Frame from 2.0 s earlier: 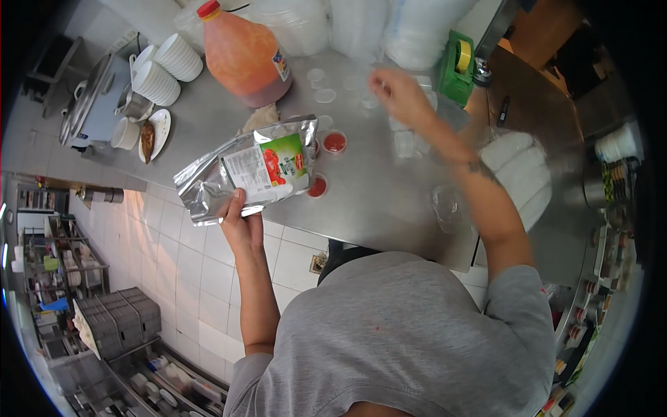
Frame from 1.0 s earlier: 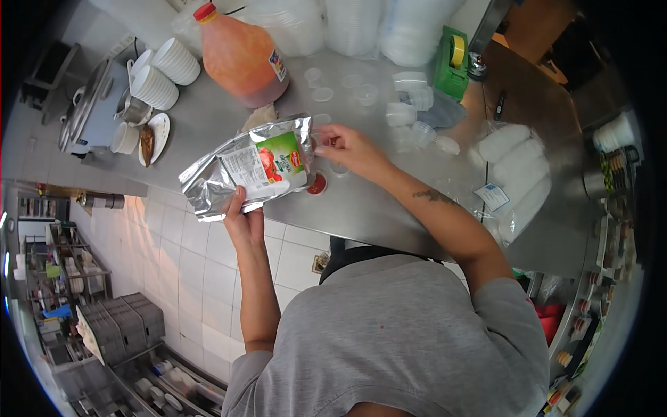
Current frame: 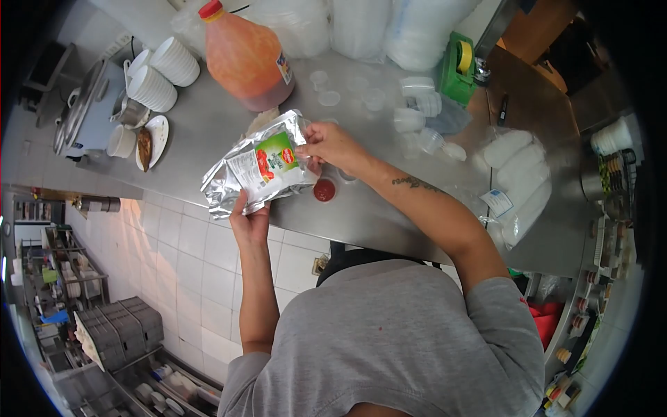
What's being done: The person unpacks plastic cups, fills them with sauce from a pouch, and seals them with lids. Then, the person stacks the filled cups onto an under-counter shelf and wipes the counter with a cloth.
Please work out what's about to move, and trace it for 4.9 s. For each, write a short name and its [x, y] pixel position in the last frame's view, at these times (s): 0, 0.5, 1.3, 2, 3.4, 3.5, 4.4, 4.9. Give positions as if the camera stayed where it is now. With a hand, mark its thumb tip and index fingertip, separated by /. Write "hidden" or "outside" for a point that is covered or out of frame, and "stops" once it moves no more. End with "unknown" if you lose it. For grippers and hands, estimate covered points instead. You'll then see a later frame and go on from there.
silver foil sauce pouch: [258, 165] [283, 137] [299, 139] [301, 135] [301, 137] [299, 136] [284, 131] [288, 127]
small clear lidded cup: [374, 99] [374, 99] [374, 99] [374, 99] [374, 99] [374, 99] [393, 109] [378, 187]
left hand: [242, 190]/[243, 180] [267, 158]/[268, 149] [282, 153]/[286, 146] [290, 150]/[291, 140] [306, 161]/[299, 143] [304, 163]/[296, 144] [289, 161]/[285, 147] [284, 160]/[281, 145]
right hand: [298, 150]/[299, 146] [337, 125]/[337, 124] [352, 137]/[352, 137] [351, 137]/[350, 136] [345, 142]/[343, 125] [343, 140]/[342, 123] [386, 111]/[390, 108] [375, 199]/[386, 164]

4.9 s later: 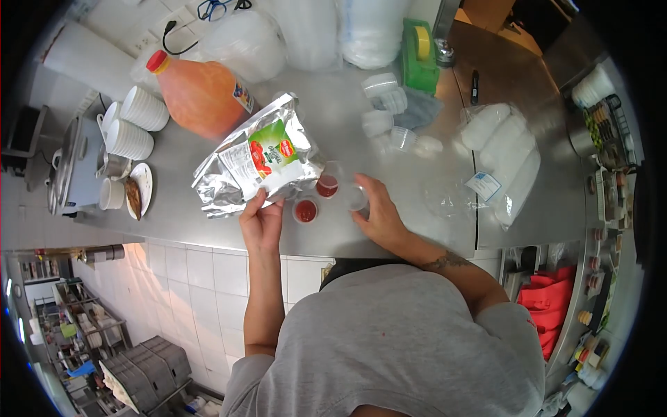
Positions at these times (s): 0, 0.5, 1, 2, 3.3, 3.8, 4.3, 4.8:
silver foil sauce pouch: [257, 158] [264, 189] [270, 198] [271, 197] [264, 200] [271, 204] [264, 193] [266, 194]
small clear lidded cup: [356, 198] [338, 212] [330, 211] stops
left hand: [259, 192]/[255, 177] [280, 222]/[259, 199] [284, 223]/[267, 205] [281, 217]/[267, 199] [278, 217]/[262, 202] [280, 216]/[273, 203] [275, 218]/[265, 205] [277, 221]/[267, 209]
right hand: [356, 211]/[358, 176] [337, 223]/[344, 175] [342, 203]/[351, 161] [321, 188]/[319, 189] [306, 192]/[307, 187] [317, 201]/[320, 194] [314, 134]/[307, 127] [286, 101]/[277, 84]

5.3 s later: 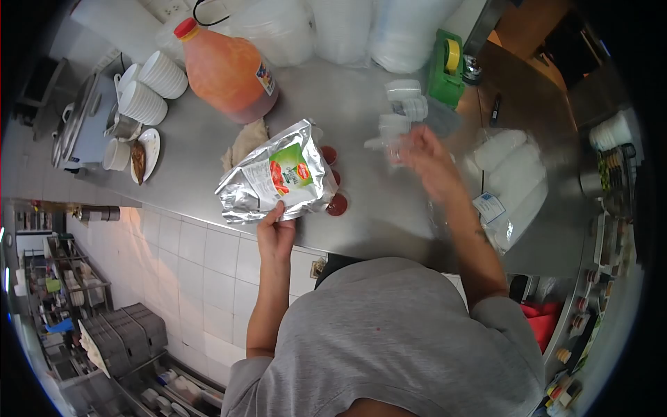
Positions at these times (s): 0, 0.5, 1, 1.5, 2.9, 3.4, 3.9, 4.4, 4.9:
silver foil sauce pouch: [277, 175] [279, 173] [279, 158] [310, 154] [320, 147] [293, 142] [297, 141] [303, 79] [303, 45]
small clear lidded cup: [394, 150] [380, 188] [372, 185] hidden [354, 185] stops
left hand: [279, 204]/[277, 191] [276, 202]/[271, 187] [284, 188]/[272, 171] [310, 177]/[299, 162] [276, 146]/[285, 140] [255, 159]/[264, 145] [257, 163]/[269, 150] [274, 107]/[272, 103] [261, 62]/[263, 56]
right hand: [404, 153]/[406, 139] [371, 201]/[377, 176] [359, 197]/[367, 161] [359, 155]/[351, 140] [366, 150]/[364, 140] [346, 129]/[336, 121] [343, 106]/[335, 98] [299, 15]/outside [334, 81]/[323, 90]

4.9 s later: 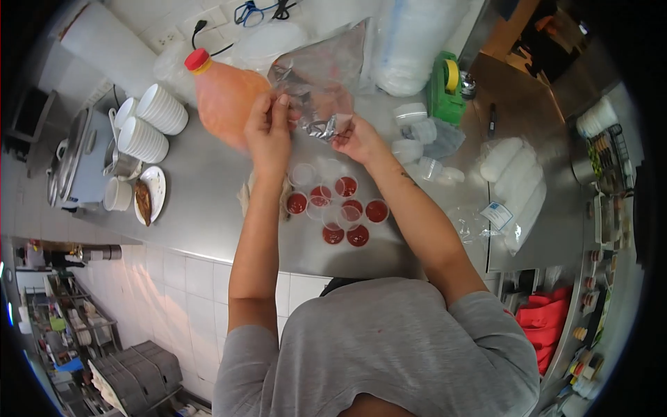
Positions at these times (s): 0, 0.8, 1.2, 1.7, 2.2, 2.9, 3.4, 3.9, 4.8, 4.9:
silver foil sauce pouch: [321, 78] [321, 73] [303, 76] [300, 85] [296, 84] [295, 95] stops
small clear lidded cup: [376, 212] [376, 212] [376, 212] [376, 212] [376, 212] [376, 212] [384, 225] [408, 247] [412, 239] [412, 240]
left hand: [285, 98]/[286, 92] [298, 130]/[297, 128] [300, 127]/[297, 132] [306, 130]/[304, 132] [297, 134]/[290, 134] [364, 243]/[357, 237] [394, 238]/[381, 225] [408, 260]/[411, 237] [413, 237]/[404, 234] [410, 237]/[403, 231]
right hand: [345, 111]/[335, 121] [341, 109]/[333, 106] [338, 107]/[333, 107] [344, 117]/[344, 114] [394, 223]/[379, 189] [408, 226]/[398, 198] [414, 222]/[404, 199] [419, 233]/[418, 231] stops

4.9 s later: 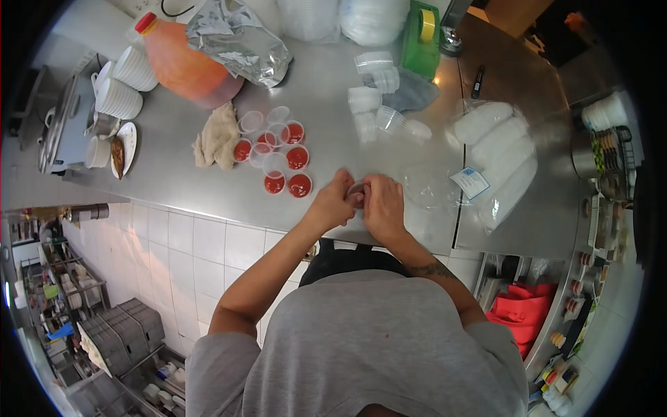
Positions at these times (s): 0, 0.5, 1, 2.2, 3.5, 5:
small clear lidded cup: [357, 195] [375, 178] stops
small clear lidded cup: [299, 186] [299, 186] [303, 197] [312, 208] [383, 176] [383, 176]
small clear lidded cup: [274, 182] [274, 182] [274, 182] [274, 182] [289, 208] [301, 194]
left hand: [359, 192]/[351, 186] [315, 205]/[283, 201] [312, 211]/[293, 200] [316, 206]/[306, 201] [289, 221]/[288, 189] [284, 188]/[283, 189]
right hand: [367, 188]/[367, 182] [386, 173]/[391, 163] [350, 179]/[343, 174] [319, 201]/[317, 196] [340, 175]/[332, 170] [307, 184]/[308, 179]

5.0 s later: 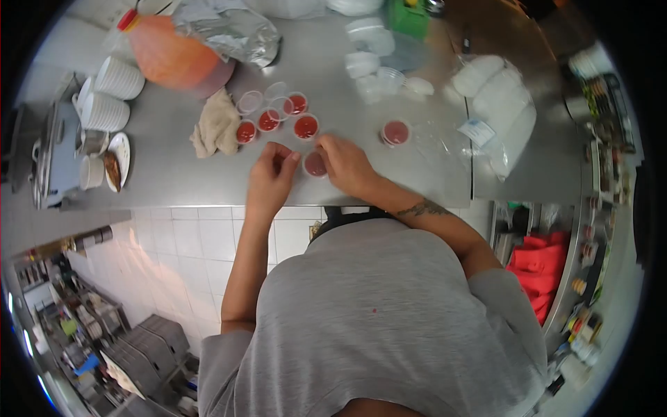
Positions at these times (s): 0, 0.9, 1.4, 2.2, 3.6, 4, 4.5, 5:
small clear lidded cup: [316, 164] [402, 133] stops
small clear lidded cup: [305, 127] [305, 127] [305, 127] [310, 169] [319, 166] [405, 124] stops
small clear lidded cup: [296, 103] [296, 103] [296, 103] [296, 103] [296, 103] [307, 109] [295, 170] [280, 177]
left hand: [299, 158]/[297, 159] [353, 345]/[385, 340] [305, 153]/[278, 147] [315, 179]/[298, 150] [302, 131]/[288, 129] [317, 113]/[296, 104] [301, 185]/[292, 155] [286, 193]/[281, 161]
right hand: [320, 152]/[321, 147] [414, 121]/[412, 118] [414, 119]/[410, 119] [353, 133]/[340, 135] [326, 155]/[328, 151] [420, 115]/[421, 116] [340, 134]/[334, 134] [307, 139]/[301, 140]

